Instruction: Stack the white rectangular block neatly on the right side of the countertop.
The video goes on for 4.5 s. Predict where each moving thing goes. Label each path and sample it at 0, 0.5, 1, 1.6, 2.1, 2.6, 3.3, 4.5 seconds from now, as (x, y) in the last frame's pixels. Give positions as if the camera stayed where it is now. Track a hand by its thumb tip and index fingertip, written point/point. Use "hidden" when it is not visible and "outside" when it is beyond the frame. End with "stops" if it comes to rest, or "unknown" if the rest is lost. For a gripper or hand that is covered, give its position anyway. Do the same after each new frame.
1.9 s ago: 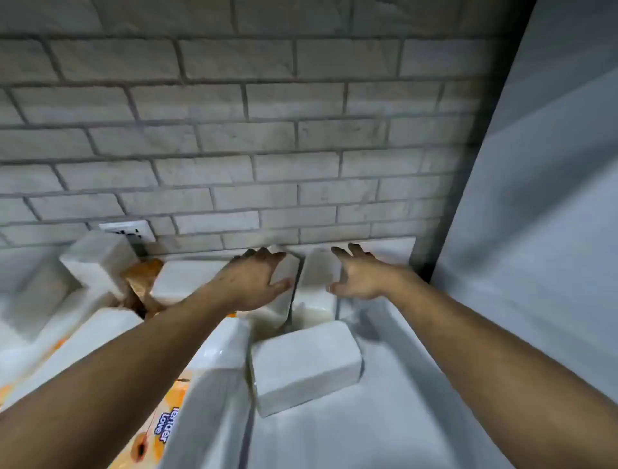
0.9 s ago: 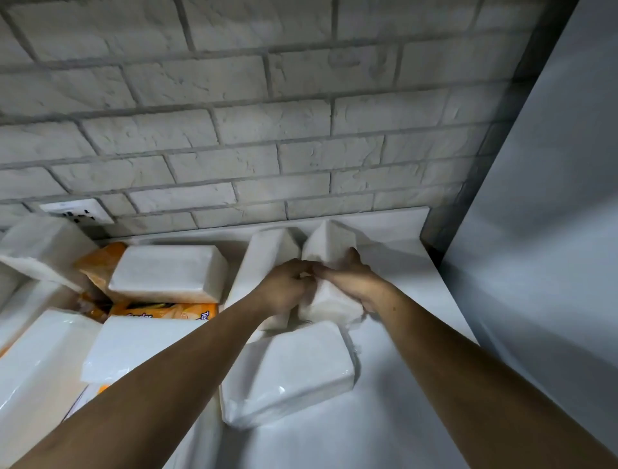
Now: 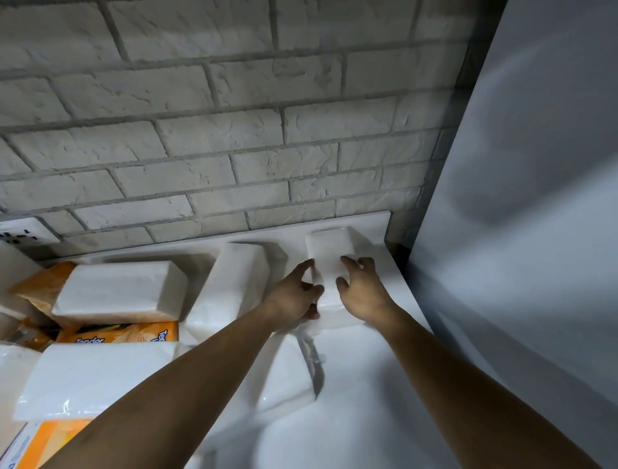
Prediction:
white wrapped tissue block: (333, 271) (369, 265) (377, 262) (383, 260) stops
white wrapped tissue block: (228, 290) (228, 290) (228, 290) (228, 290) (230, 293) (240, 290) (303, 275) (329, 268)
left hand: (323, 287)/(312, 261) (360, 277)/(348, 251) (371, 272)/(357, 247) (261, 250)/(256, 236) (196, 290)/(201, 300) (221, 291)/(220, 305) (294, 279)/(287, 277) (320, 268)/(300, 264)
right hand: (341, 278)/(344, 257) (381, 267)/(381, 247) (390, 265)/(389, 245) (319, 262)/(319, 236) (239, 292)/(254, 286) (248, 295)/(246, 292) (323, 286)/(315, 271) (352, 279)/(343, 249)

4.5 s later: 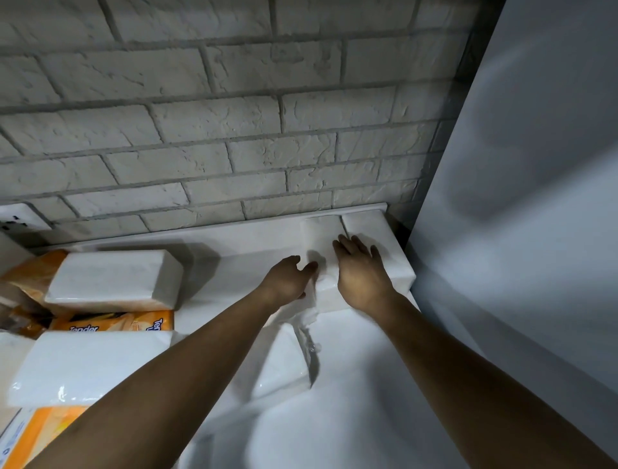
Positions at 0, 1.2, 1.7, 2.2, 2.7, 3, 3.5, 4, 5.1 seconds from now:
white wrapped tissue block: (270, 372) (270, 360) (310, 364) (371, 370) (400, 346) (412, 351) (408, 361) (400, 347) (408, 346)
left hand: (315, 259)/(295, 255) (253, 357)/(254, 355) (281, 376)/(276, 355) (336, 375)/(333, 354) (386, 362)/(369, 336) (415, 349)/(370, 310) (411, 341)/(394, 323) (396, 320)/(369, 309) (353, 308)/(337, 293)
right hand: (347, 270)/(339, 241) (281, 366)/(300, 342) (315, 359)/(325, 354) (376, 366)/(380, 351) (417, 342)/(424, 324) (434, 340)/(436, 325) (430, 341)/(436, 329) (424, 326)/(426, 316) (407, 305)/(412, 284)

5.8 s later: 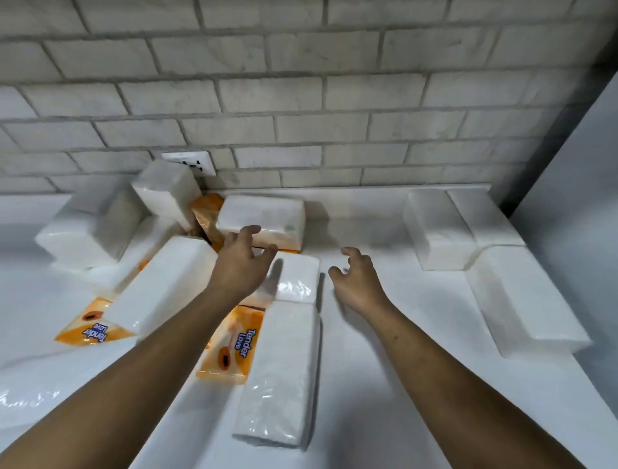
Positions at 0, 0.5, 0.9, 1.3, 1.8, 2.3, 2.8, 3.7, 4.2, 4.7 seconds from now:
white wrapped tissue block: (526, 298) (526, 298) (526, 298) (526, 298) (526, 298) (526, 298) (526, 298) (524, 304) (514, 301) (520, 301)
white wrapped tissue block: (277, 278) (273, 275) (313, 272) (378, 284) (419, 298) (445, 302) (467, 298) (470, 305) stops
left hand: (273, 245)/(259, 229) (237, 264)/(229, 255) (280, 259)/(272, 243) (353, 275)/(340, 249) (402, 273)/(380, 248) (434, 284)/(412, 273) (464, 279)/(438, 259) (481, 255)/(433, 229) (474, 259)/(436, 225) (472, 247)/(427, 220)
right hand: (333, 269)/(341, 251) (310, 280)/(308, 268) (349, 277)/(351, 264) (417, 290)/(429, 281) (450, 328)/(443, 308) (452, 347)/(464, 327) (466, 332)/(472, 310) (522, 252)/(538, 238) (509, 249)/(518, 235) (516, 242)/(527, 230)

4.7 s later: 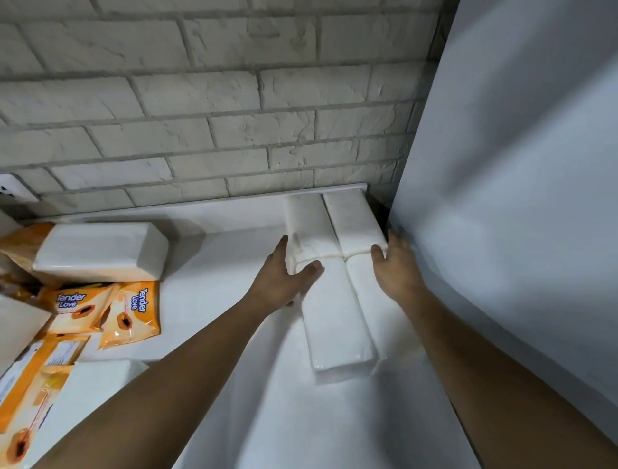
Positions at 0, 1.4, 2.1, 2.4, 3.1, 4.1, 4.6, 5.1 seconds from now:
orange Tender Love wipes pack: (130, 313) (130, 313) (137, 309) (159, 313) (199, 298) (241, 255) (243, 240) (244, 242)
orange Tender Love wipes pack: (77, 308) (77, 308) (93, 308) (97, 312) (110, 315) (122, 318) stops
left hand: (320, 263)/(285, 233) (73, 334)/(67, 293) (83, 338)/(91, 286) (81, 345)/(104, 286) (154, 332)/(174, 298) (232, 292)/(229, 268) (240, 272)/(232, 244) (152, 249)/(144, 230)
right hand: (375, 247)/(390, 232) (122, 310)/(152, 300) (124, 319)/(152, 298) (158, 319)/(167, 304) (215, 320)/(205, 291) (253, 287)/(253, 261) (253, 269)/(254, 239) (186, 266)/(188, 238)

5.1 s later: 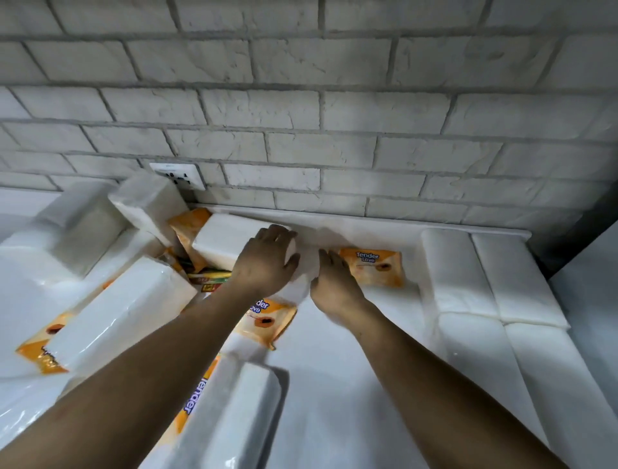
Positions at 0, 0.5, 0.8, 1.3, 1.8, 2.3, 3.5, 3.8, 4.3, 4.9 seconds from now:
white wrapped tissue block: (237, 244) (246, 248) (251, 247) (308, 239) (435, 242) (517, 255) (514, 258) (514, 258) (517, 259) (521, 250)
left hand: (293, 257)/(288, 236) (219, 245)/(198, 232) (224, 239)/(203, 221) (276, 217)/(263, 232) (425, 251)/(390, 196) (503, 248)/(467, 191) (556, 251)/(490, 205) (542, 247)/(488, 214) (552, 241)/(489, 213) (336, 208)/(320, 186)
right hand: (316, 280)/(321, 251) (261, 266)/(276, 250) (267, 264)/(280, 248) (338, 241)/(350, 231) (507, 250)/(523, 236) (598, 277)/outside (569, 268)/(557, 269) (579, 265)/(564, 264) (585, 263)/(569, 261) (404, 201)/(408, 178)

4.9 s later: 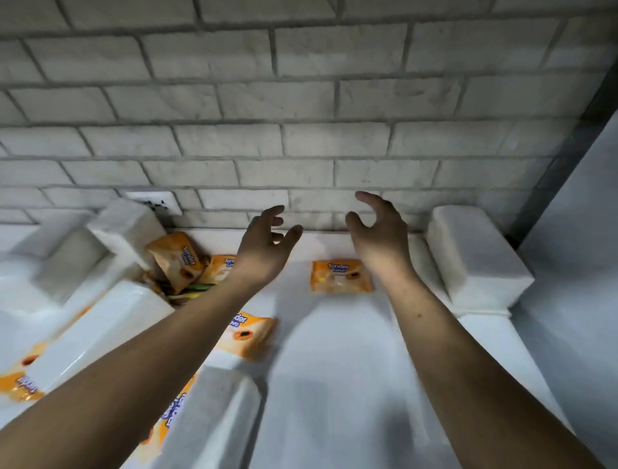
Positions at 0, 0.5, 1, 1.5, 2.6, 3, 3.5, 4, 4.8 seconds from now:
white wrapped tissue block: (48, 261) (48, 261) (48, 261) (44, 260) (106, 211) (287, 250) (430, 323) (420, 289) (416, 253)
left hand: (297, 224)/(282, 205) (96, 252)/(80, 230) (1, 264)/outside outside/(3, 285) (66, 207)/(85, 192) (273, 257)/(268, 236) (446, 333)/(423, 313) (430, 278)/(387, 268) (417, 233)/(393, 240)
right hand: (352, 214)/(356, 194) (161, 252)/(181, 227) (52, 263)/(83, 240) (31, 268)/(45, 277) (119, 232)/(94, 232) (289, 245)/(309, 245) (456, 318)/(457, 307) (437, 302)/(458, 275) (428, 288)/(437, 257)

